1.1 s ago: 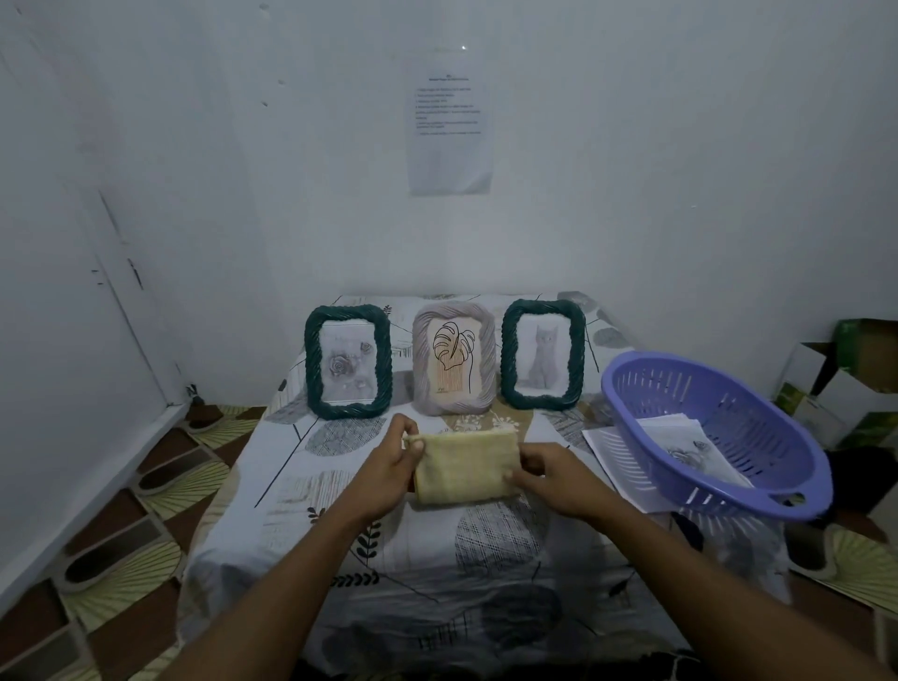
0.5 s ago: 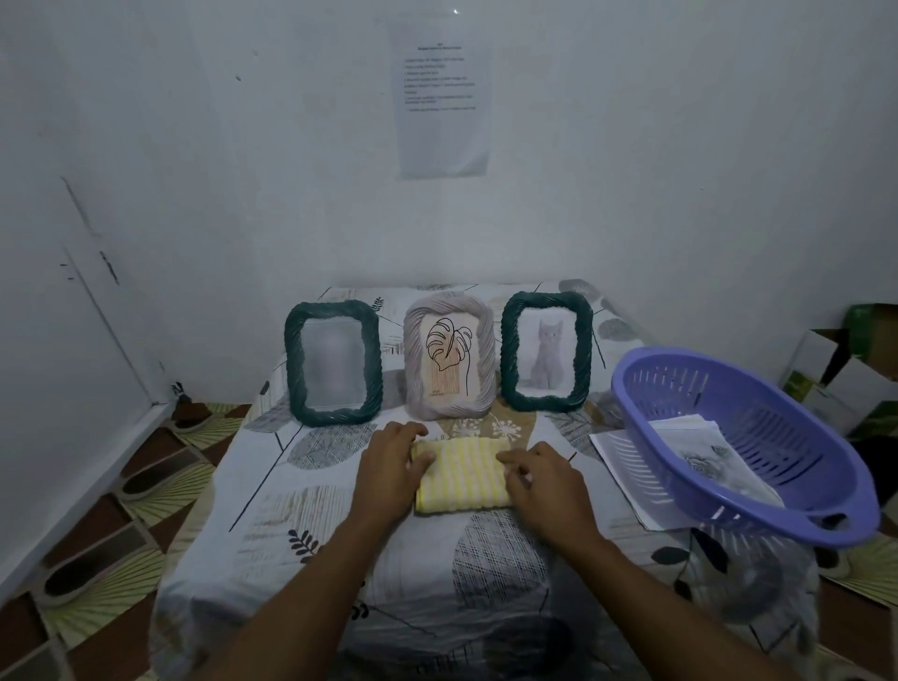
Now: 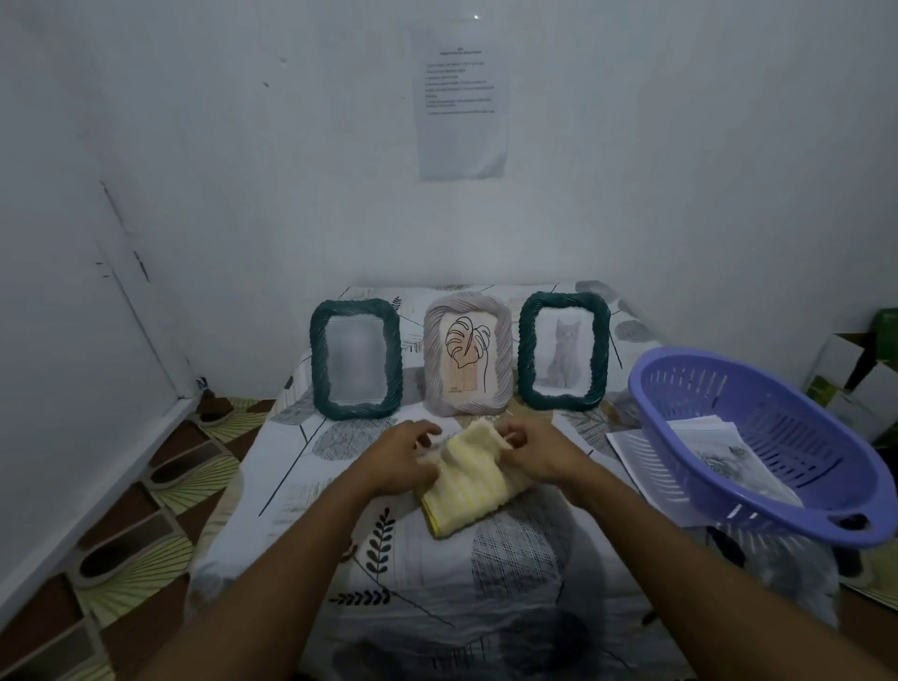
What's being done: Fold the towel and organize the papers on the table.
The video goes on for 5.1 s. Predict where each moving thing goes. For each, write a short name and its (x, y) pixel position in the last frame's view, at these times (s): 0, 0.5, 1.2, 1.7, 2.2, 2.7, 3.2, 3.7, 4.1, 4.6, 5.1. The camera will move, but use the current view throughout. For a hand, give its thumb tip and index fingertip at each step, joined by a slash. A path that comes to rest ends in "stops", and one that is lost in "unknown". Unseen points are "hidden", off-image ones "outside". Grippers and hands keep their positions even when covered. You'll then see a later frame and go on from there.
yellow towel: (469, 479) (365, 473) (318, 485) (318, 485) (303, 484) stops
stack of white papers: (657, 477) (657, 477) (657, 477) (657, 477) (657, 477) (666, 479) (673, 476) (627, 465) (576, 450) (529, 446) (522, 447)
purple plastic basket: (758, 444) (758, 444) (758, 444) (758, 444) (758, 444) (731, 436) (748, 435) (750, 436) (743, 435) (754, 438) (754, 438)
left hand: (437, 464)/(443, 427) (358, 438)/(361, 424) (305, 476)/(307, 455) (315, 455)/(316, 438) (577, 495)/(551, 494) (659, 475)/(612, 439) (653, 477)/(617, 400) (594, 459)/(579, 409) (549, 450)/(557, 415) (504, 417)/(514, 409) (477, 386)/(490, 400)
right hand: (498, 457)/(486, 442) (396, 444)/(403, 415) (335, 468)/(338, 454) (373, 462)/(373, 445) (656, 429)/(657, 412) (726, 477)/(764, 507) (742, 472)/(767, 501) (725, 469)/(753, 500) (705, 458)/(704, 456) (556, 427)/(546, 409) (551, 426)/(541, 405)

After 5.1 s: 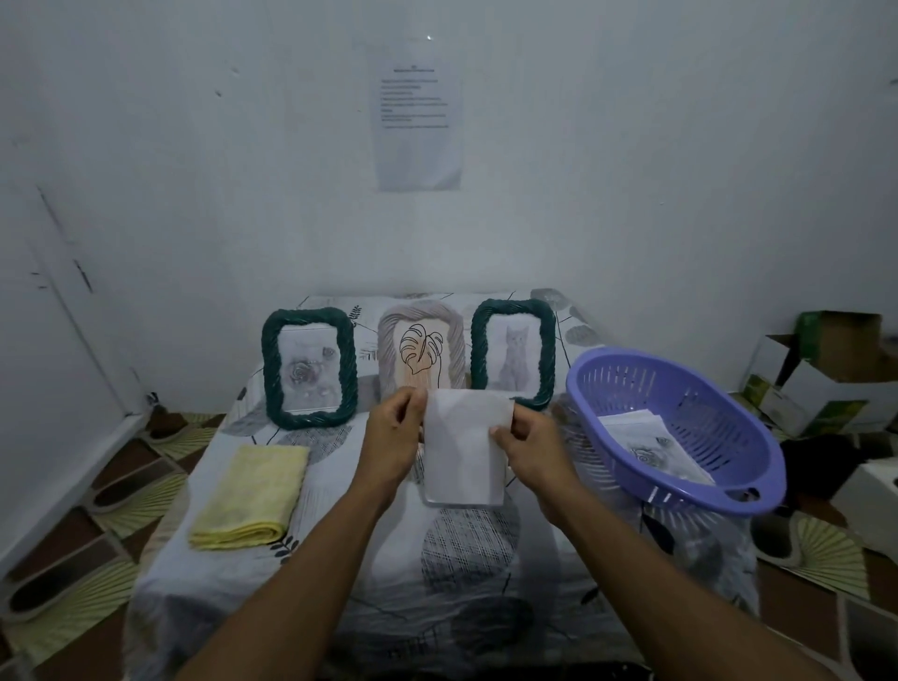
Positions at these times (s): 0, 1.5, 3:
stack of white papers: (466, 447) (469, 449) (648, 444)
left hand: (424, 389)/(437, 403) (453, 449)/(455, 428) (605, 429)/(584, 393)
right hand: (496, 426)/(487, 406) (497, 446)/(488, 431) (674, 434)/(676, 428)

